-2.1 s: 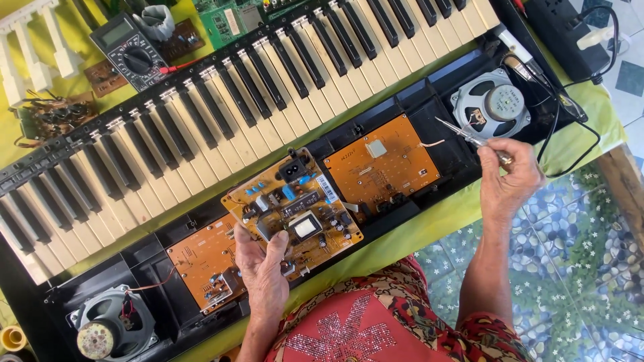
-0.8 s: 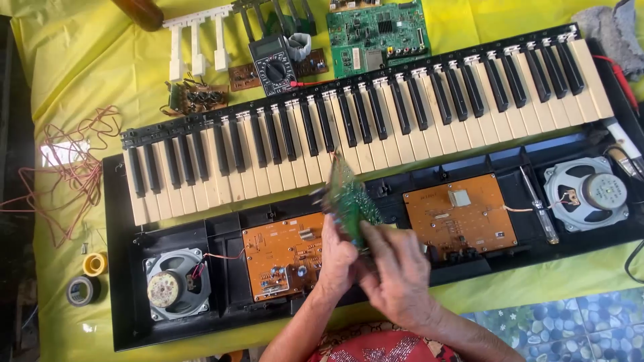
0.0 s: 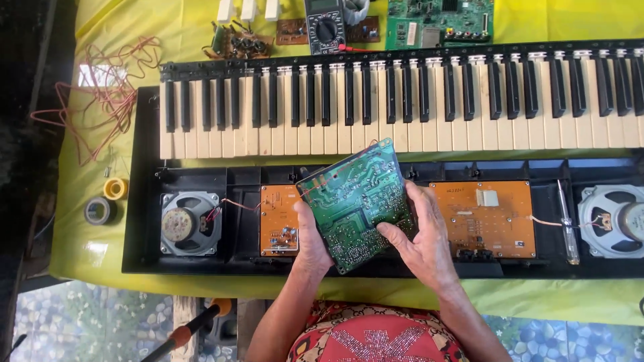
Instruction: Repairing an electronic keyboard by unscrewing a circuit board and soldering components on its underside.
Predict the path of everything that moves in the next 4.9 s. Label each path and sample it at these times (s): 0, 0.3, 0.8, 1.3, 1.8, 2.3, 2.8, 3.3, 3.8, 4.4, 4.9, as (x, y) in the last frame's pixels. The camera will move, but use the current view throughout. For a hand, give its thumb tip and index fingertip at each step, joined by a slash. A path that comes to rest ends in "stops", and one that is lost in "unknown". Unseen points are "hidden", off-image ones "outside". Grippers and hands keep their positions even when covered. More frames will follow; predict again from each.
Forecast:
green and brown power supply circuit board: (357, 206) (370, 230) (382, 237) (393, 247) (388, 243) (348, 201) (399, 193) (395, 210) (400, 207) (396, 205) (382, 210)
left hand: (291, 202)/(334, 186) (325, 211)/(353, 204) (357, 218)/(378, 213) (376, 241)/(386, 221) (355, 247)/(363, 231) (369, 231)/(325, 161) (386, 228)/(345, 163) (417, 264)/(394, 176) (378, 232)/(405, 172) (373, 221)/(406, 174) (359, 217)/(374, 187)
right hand: (381, 225)/(407, 184) (380, 208)/(381, 173) (352, 194)/(344, 184) (346, 182)/(363, 191) (375, 188)/(370, 195) (391, 233)/(380, 162) (408, 209)/(404, 191) (423, 301)/(406, 215) outside outside outside

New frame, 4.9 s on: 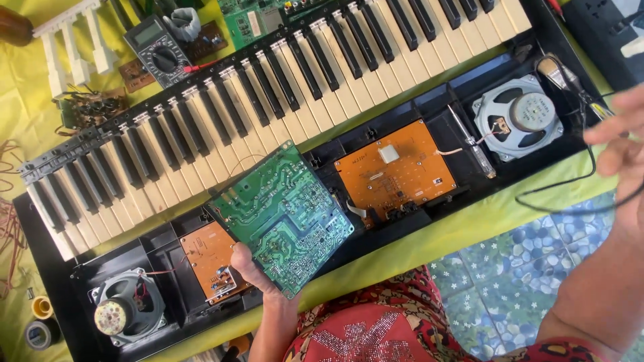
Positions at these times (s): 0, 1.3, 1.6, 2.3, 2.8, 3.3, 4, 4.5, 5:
green and brown power supply circuit board: (280, 218) (293, 185) (301, 194) (312, 210) (291, 217) (297, 220) (304, 225) (305, 227) (309, 227)
white and grey soldering iron: hidden (342, 210) (344, 226) (360, 250) (378, 249) (369, 265) (393, 240) (371, 250) (374, 245)
left hand: (249, 240)/(269, 196) (285, 209)/(285, 213) (291, 222)/(291, 210) (289, 237)/(287, 211) (265, 236)/(273, 236) (277, 234)/(271, 219) (294, 231)/(279, 228) (293, 233)/(283, 228) (292, 234)/(284, 234)
right hand: (639, 127)/(604, 119) (376, 270)/(379, 259) (368, 240)/(382, 176) (387, 255)/(377, 232) (424, 250)/(415, 227) (325, 259)/(325, 238) (350, 217)/(358, 213) (323, 225)/(335, 223) (327, 221)/(336, 222)

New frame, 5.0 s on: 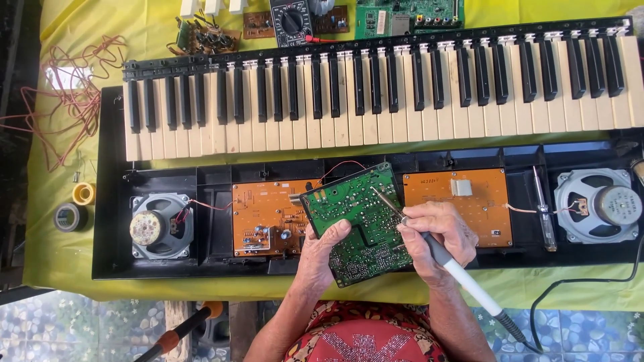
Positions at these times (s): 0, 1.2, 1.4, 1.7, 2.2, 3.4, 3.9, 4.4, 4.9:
white and grey soldering iron: (450, 263) (427, 280) (406, 278) (405, 279) (415, 271) (436, 271) (442, 272) (448, 271) (449, 269)
left hand: (344, 223)/(333, 220) (353, 219)/(347, 216) (355, 217)/(347, 216) (362, 212)/(351, 215) (366, 221)/(361, 219) (307, 225)/(312, 215) (306, 226)/(308, 215) (306, 230)/(303, 216) (306, 232)/(302, 217)
right hand: (403, 224)/(407, 228) (381, 245)/(384, 243) (361, 252)/(364, 245) (358, 251)/(362, 242) (371, 241)/(375, 239) (389, 239)/(393, 239) (397, 237)/(400, 238) (406, 235)/(407, 236) (406, 232)/(409, 235)

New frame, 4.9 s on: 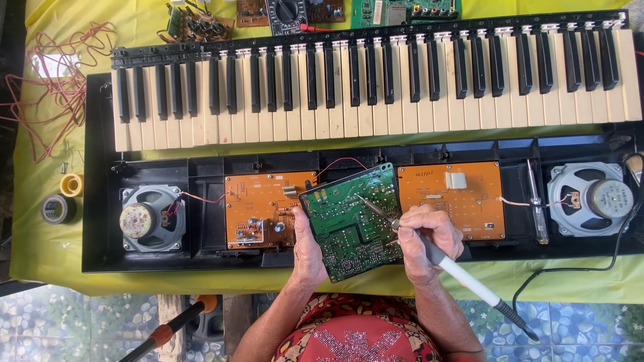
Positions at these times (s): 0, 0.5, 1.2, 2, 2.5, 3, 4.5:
white and grey soldering iron: (445, 261) (444, 261) (451, 261) (456, 261) (463, 260) (471, 260) (461, 262)
left hand: (301, 225)/(297, 211) (299, 220)/(298, 211) (300, 219)/(298, 210) (298, 218)/(295, 209) (291, 220)/(298, 211) (288, 220)/(299, 212) (297, 222)/(297, 210)
right hand: (403, 225)/(405, 227) (404, 223)/(406, 226) (414, 223)/(416, 225) (421, 220)/(422, 222) (431, 220)/(432, 222) (440, 220)/(441, 225) (424, 227)/(424, 230)

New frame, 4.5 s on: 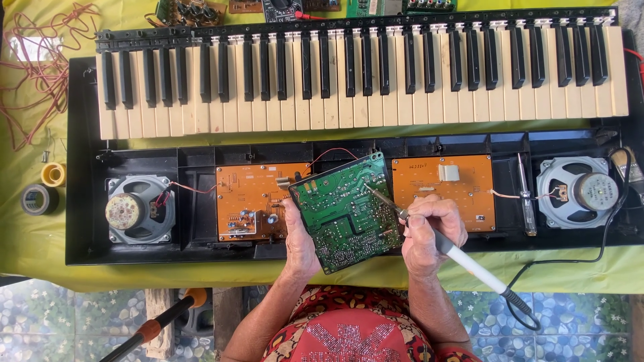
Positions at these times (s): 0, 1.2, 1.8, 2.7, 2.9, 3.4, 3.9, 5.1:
white and grey soldering iron: (452, 250) (444, 254) (444, 255) (438, 256) (438, 256) (429, 259) (444, 260) (451, 258)
right hand: (416, 216)/(416, 219) (402, 221)/(405, 223) (402, 223)/(405, 225) (394, 223)/(398, 224) (394, 223)/(397, 224) (385, 228)/(388, 230) (399, 227)/(403, 231) (412, 223)/(413, 225)

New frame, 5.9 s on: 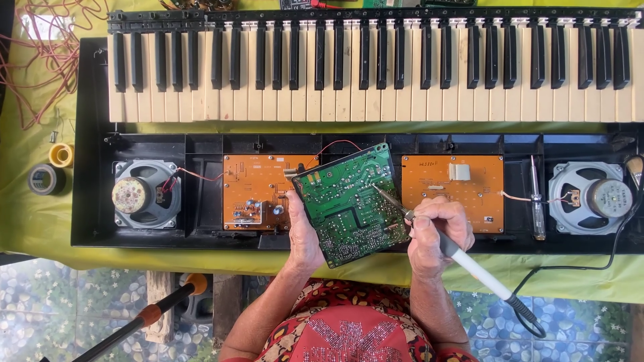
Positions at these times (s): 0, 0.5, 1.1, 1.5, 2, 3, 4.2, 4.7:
white and grey soldering iron: (458, 254) (464, 253) (455, 257) (454, 258) (457, 257) (446, 253) (439, 261) (458, 260)
left hand: (285, 202)/(305, 196) (287, 200)/(308, 193) (285, 203)/(304, 197) (286, 203)/(304, 194) (285, 204)/(305, 196) (276, 188)/(308, 180) (281, 189)/(318, 177) (278, 191)/(313, 176)
right hand: (423, 216)/(424, 220) (432, 215)/(433, 220) (412, 223)/(415, 227) (410, 224)/(413, 227) (411, 227)/(415, 231) (399, 220)/(403, 228) (385, 236)/(393, 242) (406, 232)/(413, 237)

